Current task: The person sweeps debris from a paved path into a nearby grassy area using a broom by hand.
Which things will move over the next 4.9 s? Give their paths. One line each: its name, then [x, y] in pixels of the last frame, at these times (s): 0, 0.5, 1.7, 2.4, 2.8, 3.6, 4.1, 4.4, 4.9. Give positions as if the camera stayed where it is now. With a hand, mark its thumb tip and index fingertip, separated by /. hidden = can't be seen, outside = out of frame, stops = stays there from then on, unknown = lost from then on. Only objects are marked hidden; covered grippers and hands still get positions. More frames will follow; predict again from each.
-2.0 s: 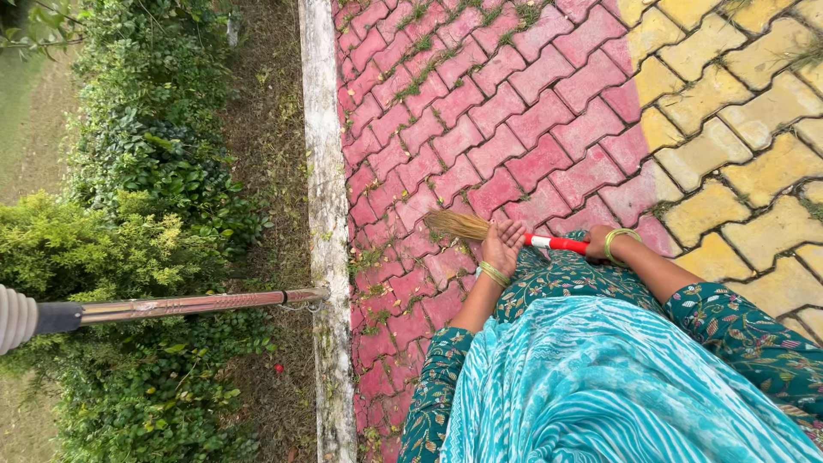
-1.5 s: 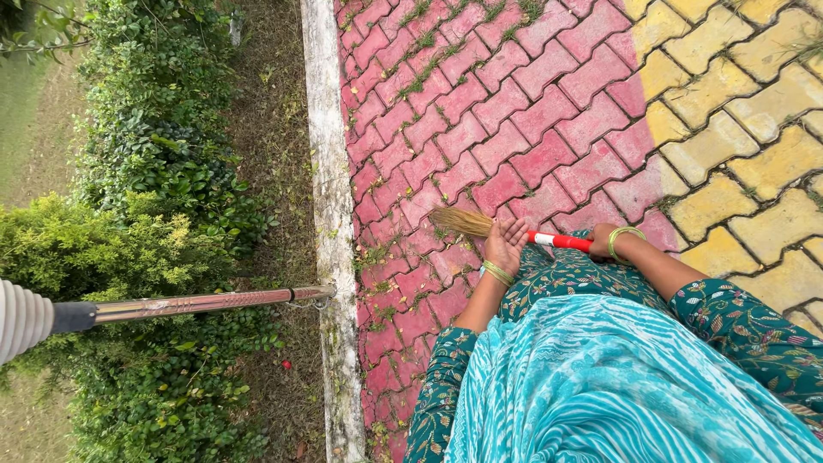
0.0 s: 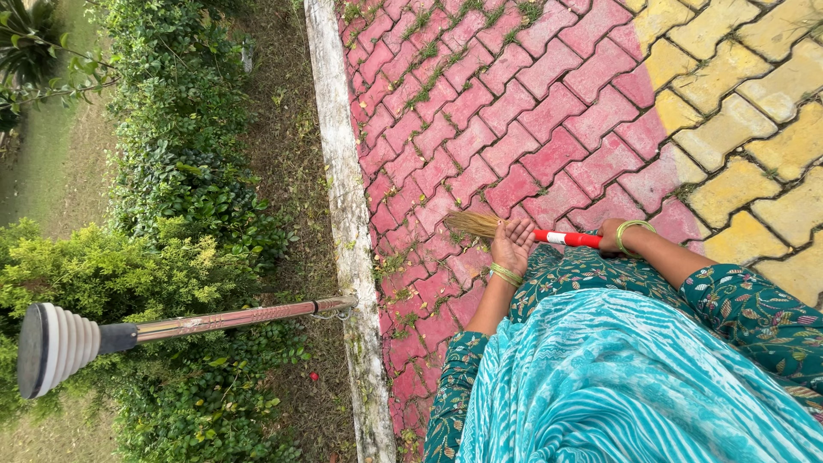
grass broom with red handle: [539, 235] [536, 238] [540, 211] [574, 139] [473, 150] [489, 85] outside outside [488, 22]
left hand: [498, 218]/[519, 216] [492, 219]/[515, 215] [508, 251]/[526, 249] [457, 177]/[475, 177] [465, 142]/[484, 144] [443, 95]/[460, 97] [446, 71]/[463, 73] [444, 74]/[460, 76] [446, 53]/[464, 56]
right hand: [604, 253]/[600, 251] [600, 257]/[600, 253] [635, 266]/[634, 258] [597, 209]/[616, 194] [552, 201]/[555, 183] [545, 117]/[547, 107] [625, 15]/outside [604, 8]/outside [582, 51]/[574, 31]

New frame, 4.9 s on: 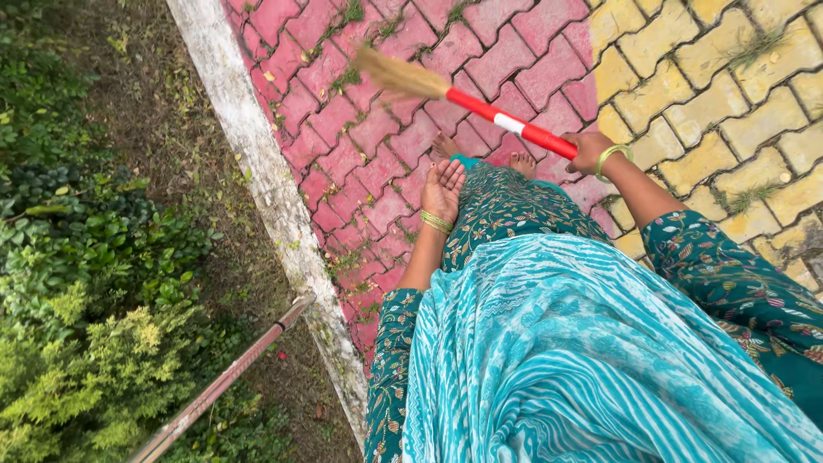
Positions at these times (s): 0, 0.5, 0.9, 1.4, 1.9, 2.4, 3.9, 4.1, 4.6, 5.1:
grass broom with red handle: [467, 102] [516, 15] [410, 60] outside [422, 17] outside outside outside outside outside
left hand: [431, 163]/[447, 159] [392, 99]/[412, 97] [390, 51]/[410, 51] [369, 27]/[390, 26] outside outside outside outside outside outside
right hand: [569, 172]/[560, 138] [559, 87]/[566, 74] [525, 125]/[511, 92] [544, 0]/outside [537, 14]/outside outside outside outside outside outside

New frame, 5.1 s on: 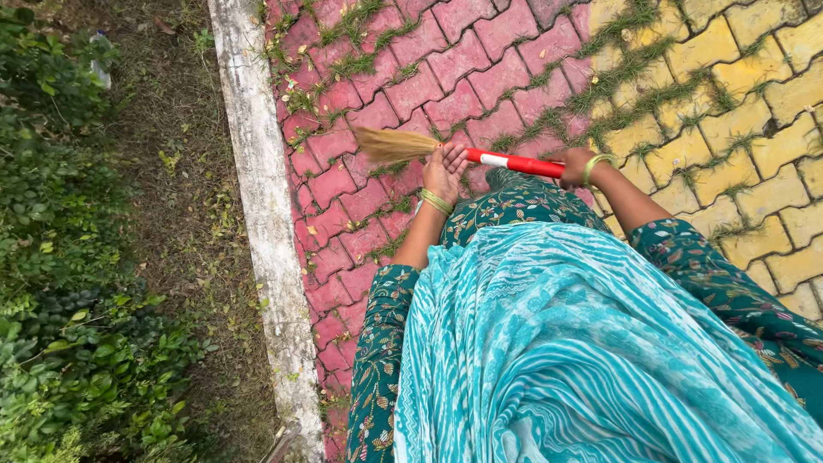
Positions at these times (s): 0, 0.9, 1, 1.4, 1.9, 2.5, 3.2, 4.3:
grass broom with red handle: [471, 156] [510, 118] [501, 115] [619, 19] [484, 125] [628, 16] [432, 73] [474, 8]
left hand: [437, 145]/[451, 142] [458, 110]/[473, 109] [462, 103]/[476, 104] [459, 116]/[473, 116] [444, 132]/[457, 131] [459, 83]/[472, 85] [456, 16]/[470, 22] outside
right hand: [564, 189]/[546, 160] [596, 160]/[586, 148] [603, 160]/[589, 139] [631, 113]/[641, 102] [563, 161]/[553, 148] [628, 118]/[639, 104] [516, 109]/[520, 88] [568, 25]/[557, 22]

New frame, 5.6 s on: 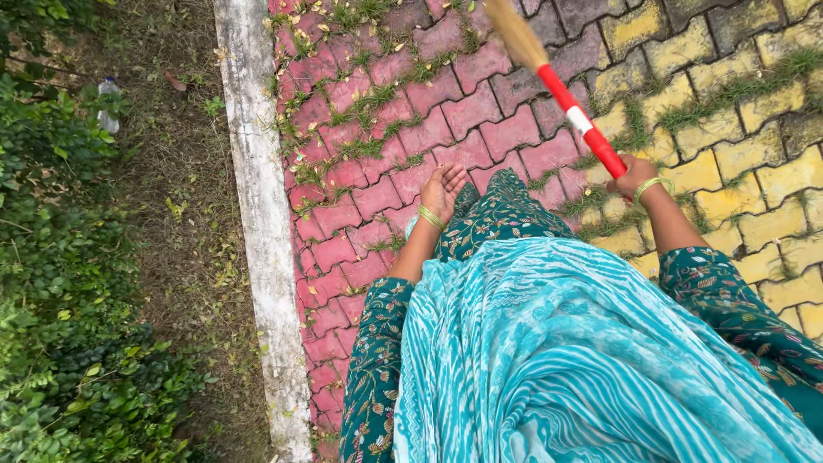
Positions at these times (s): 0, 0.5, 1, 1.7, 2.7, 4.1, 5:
grass broom with red handle: [554, 85] [449, 129] [485, 80] [430, 75] [453, 23] outside outside
left hand: [441, 165]/[453, 162] [418, 156]/[429, 155] [413, 133]/[426, 133] [405, 101]/[418, 101] [422, 72]/[435, 74] outside outside
right hand: [600, 186]/[610, 155] [510, 186]/[509, 169] [530, 176]/[541, 147] [516, 126]/[507, 99] [534, 63]/[522, 47] [532, 2]/outside outside

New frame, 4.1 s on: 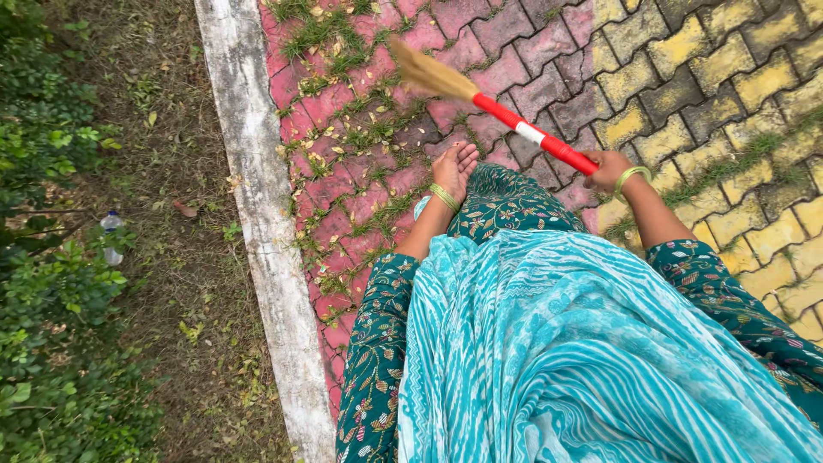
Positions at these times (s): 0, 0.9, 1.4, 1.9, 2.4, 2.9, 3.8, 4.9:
grass broom with red handle: [492, 108] [460, 109] [504, 82] [388, 162] [445, 114] [386, 92] [445, 118] [359, 206]
left hand: [455, 143]/[465, 142] [450, 131]/[458, 130] [430, 161]/[438, 156] [408, 195]/[415, 188] [407, 213]/[412, 203] [411, 213]/[413, 201] [419, 248]/[418, 236] [408, 298]/[407, 284]
right hand: [583, 185]/[574, 150] [563, 147]/[543, 117] [557, 144]/[562, 137] [508, 176]/[498, 153] [500, 155]/[505, 138] [497, 108]/[488, 89] [524, 135]/[519, 118] [446, 201]/[431, 183]

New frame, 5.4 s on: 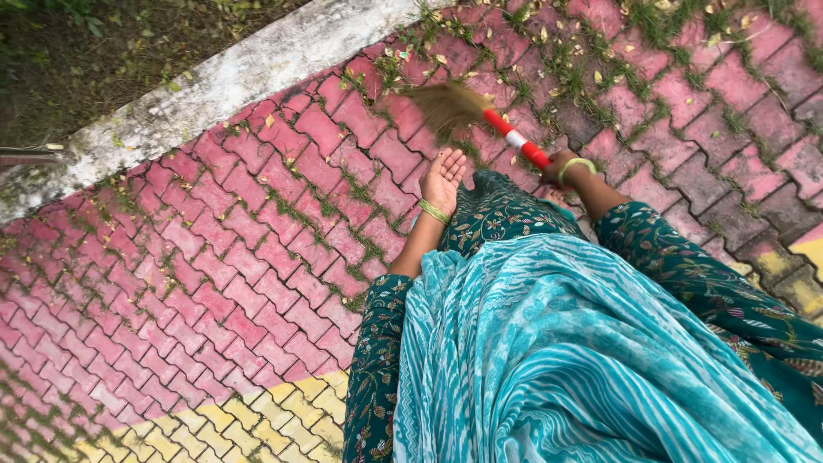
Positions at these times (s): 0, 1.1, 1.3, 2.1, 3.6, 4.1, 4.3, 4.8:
grass broom with red handle: [496, 122] [486, 5] [479, 73] [529, 51] outside [595, 27] [567, 71] outside
left hand: [440, 154]/[450, 150] [403, 153]/[416, 142] [406, 129]/[420, 118] [415, 98]/[429, 88] [367, 15]/[387, 15] [394, 2]/[415, 6] [411, 4]/[431, 11] outside
right hand: [538, 183]/[544, 175] [514, 104]/[526, 82] [540, 140]/[542, 124] [571, 107]/[569, 99] [463, 54]/[470, 43] [532, 104]/[543, 109] [514, 116]/[524, 115] [563, 117]/[583, 98]

